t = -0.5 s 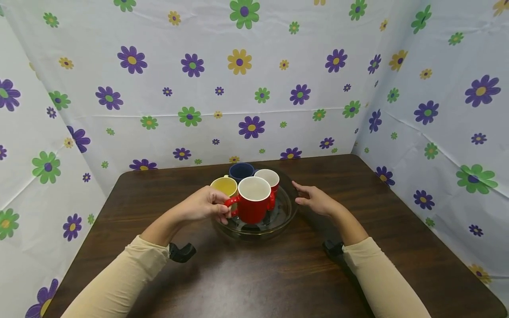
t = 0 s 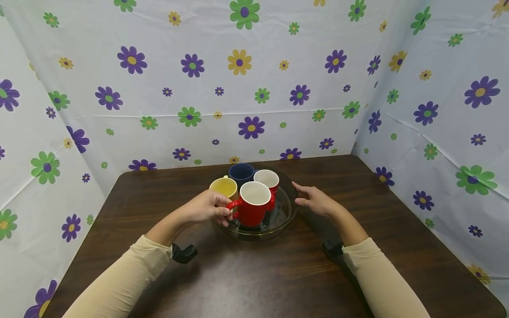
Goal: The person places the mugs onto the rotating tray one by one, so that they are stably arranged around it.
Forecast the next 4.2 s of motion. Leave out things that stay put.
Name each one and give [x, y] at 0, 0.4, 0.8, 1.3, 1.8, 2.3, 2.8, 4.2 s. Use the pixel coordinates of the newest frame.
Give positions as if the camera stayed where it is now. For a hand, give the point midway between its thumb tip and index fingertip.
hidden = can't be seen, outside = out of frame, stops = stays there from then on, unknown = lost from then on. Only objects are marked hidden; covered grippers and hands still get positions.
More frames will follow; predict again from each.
left hand: [232, 217] [234, 218] [234, 219] [233, 215] [229, 212] [231, 214] [225, 214] [223, 199]
right hand: [294, 193] [294, 193] [294, 192] [294, 192] [294, 192] [294, 192] [291, 191] [275, 194]

